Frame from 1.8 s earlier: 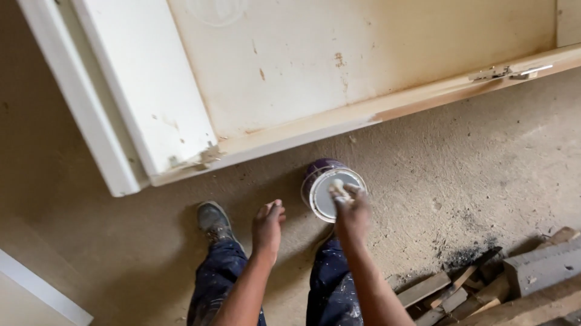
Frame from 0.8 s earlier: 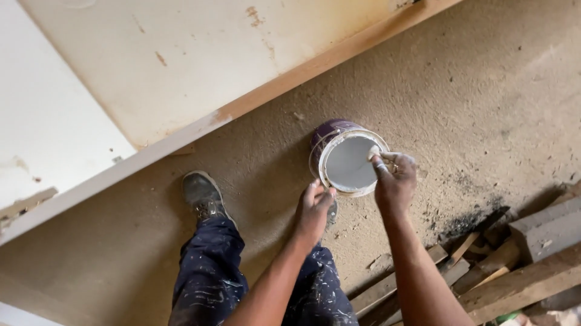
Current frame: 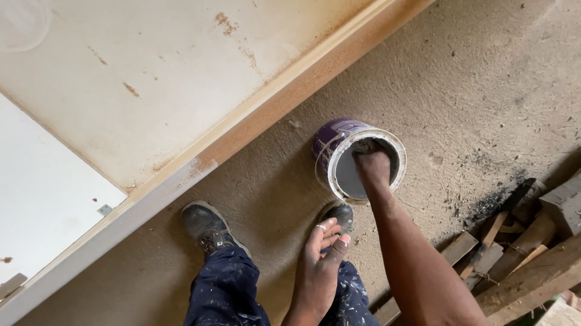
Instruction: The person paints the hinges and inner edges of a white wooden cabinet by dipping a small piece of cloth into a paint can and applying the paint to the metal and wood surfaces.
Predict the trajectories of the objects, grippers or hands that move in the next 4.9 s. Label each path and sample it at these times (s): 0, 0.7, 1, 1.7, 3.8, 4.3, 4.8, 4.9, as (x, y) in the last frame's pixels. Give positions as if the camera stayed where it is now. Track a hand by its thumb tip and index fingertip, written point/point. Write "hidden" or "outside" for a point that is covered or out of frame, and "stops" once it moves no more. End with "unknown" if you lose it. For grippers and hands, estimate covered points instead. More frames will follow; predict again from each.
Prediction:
small paint-soaked cloth: (365, 147) (356, 182) (348, 189) (350, 189) (182, 184) (267, 136) outside (89, 287)
left hand: (345, 235)/(338, 219) (332, 235)/(331, 223) (326, 237)/(327, 225) (314, 239)/(318, 227) unknown
right hand: (353, 152)/(365, 160) (368, 184)/(357, 179) (355, 180)/(348, 185) (350, 176)/(351, 184) (182, 189)/(183, 197) (246, 137)/(258, 155) (2, 285)/outside (14, 163)/(53, 211)

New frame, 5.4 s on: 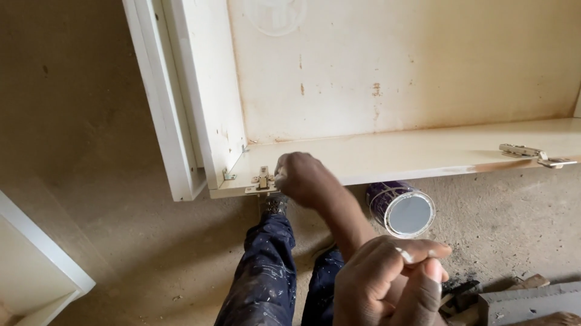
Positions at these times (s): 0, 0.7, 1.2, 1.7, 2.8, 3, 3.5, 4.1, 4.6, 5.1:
small paint-soaked cloth: (280, 174) (397, 184) (459, 176) (467, 187) (482, 169) (528, 161) (412, 222) (409, 206) (404, 203) (402, 214)
left hand: (437, 271)/(444, 261) (387, 187)/(393, 185) (420, 178)/(422, 172) (368, 162)/(368, 153) (362, 219)/(365, 215) (404, 242)/(405, 235) (409, 271)/(406, 271) (405, 241)/(407, 243) (404, 233)/(408, 237) (397, 228)/(401, 230)
right hand: (286, 190)/(286, 181) (392, 179)/(389, 202) (445, 176)/(438, 181) (451, 178)/(452, 180) (494, 171)/(478, 187) (527, 165)/(529, 179) (408, 233)/(403, 225) (405, 210)/(403, 211) (399, 205)/(400, 201) (406, 214)/(406, 213)

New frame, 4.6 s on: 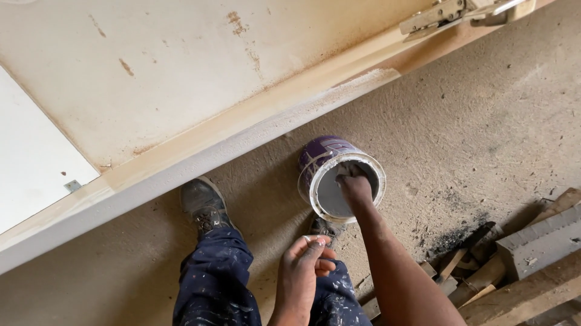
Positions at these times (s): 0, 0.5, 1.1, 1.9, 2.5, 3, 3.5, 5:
small paint-soaked cloth: (346, 171) (340, 192) (325, 200) (330, 194) (332, 203) (325, 204) (334, 216) (331, 198)
left hand: (318, 240)/(332, 239) (306, 233)/(319, 231) (301, 230)/(315, 229) stops
right hand: (337, 178)/(342, 169) (346, 189)/(345, 188) (335, 192)/(330, 195) (328, 195)/(333, 195) (343, 198)/(334, 198) (327, 208)/(326, 204) (339, 217)/(332, 215) (341, 198)/(333, 194)

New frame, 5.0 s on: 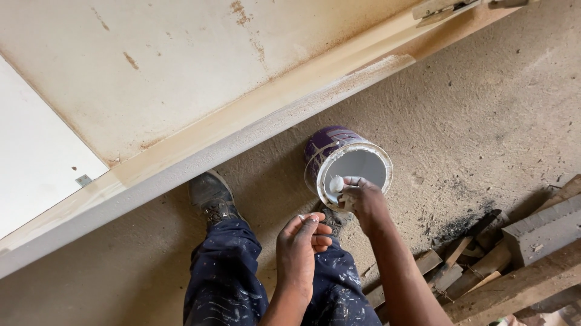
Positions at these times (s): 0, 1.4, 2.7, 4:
small paint-soaked cloth: (339, 187) (335, 191) (331, 196) (346, 184)
right hand: (348, 187)/(341, 183) (335, 193)/(337, 195) (337, 192)/(329, 198) (358, 190)/(349, 186)

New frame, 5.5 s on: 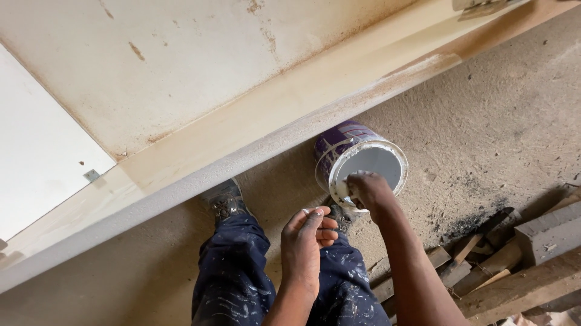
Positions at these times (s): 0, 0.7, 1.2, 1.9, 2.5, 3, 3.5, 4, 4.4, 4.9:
small paint-soaked cloth: (349, 190) (549, 82) (384, 82) (332, 130) (362, 15) (119, 239) (539, 35) (358, 116) (167, 216) (450, 86)
left hand: (317, 212)/(330, 209) (315, 192)/(332, 189) (311, 184)/(328, 183) (259, 273)/(276, 271) (163, 317)/(190, 302) outside/(198, 322) (256, 315)/(283, 300) (249, 320)/(278, 306) unknown
right hand: (348, 180)/(350, 190) (552, 105)/(559, 92) (373, 104)/(378, 144) (333, 155)/(321, 162) (372, 38)/(426, 97) (120, 248)/(141, 241) (555, 50)/(542, 46) (384, 119)/(385, 112) (167, 190)/(183, 187) (422, 121)/(410, 139)

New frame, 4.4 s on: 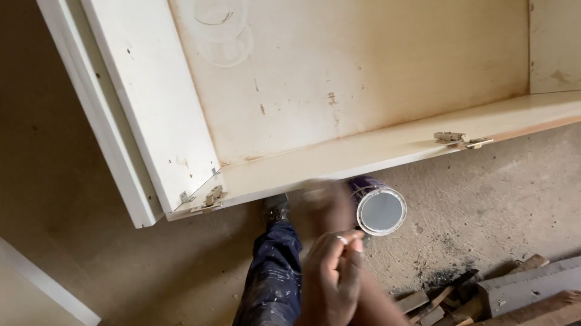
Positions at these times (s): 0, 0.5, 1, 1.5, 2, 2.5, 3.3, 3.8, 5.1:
small paint-soaked cloth: (315, 192) (432, 165) (273, 211) (222, 212) (226, 217) (193, 216) (172, 220) (159, 222) (346, 237)
left hand: (356, 245)/(361, 238) (301, 264)/(307, 258) (285, 284)/(296, 271) (205, 301)/(224, 282) (187, 298)/(201, 281) (180, 294)/(195, 278) (168, 304)/(184, 286) (165, 299)/(179, 282) (326, 284)/(332, 269)
right hand: (323, 180)/(322, 182) (424, 173)/(420, 178) (269, 214)/(274, 217) (224, 214)/(223, 206) (219, 219)/(229, 215) (207, 221)/(201, 219) (208, 217)/(207, 225) (164, 220)/(158, 218) (332, 257)/(346, 219)

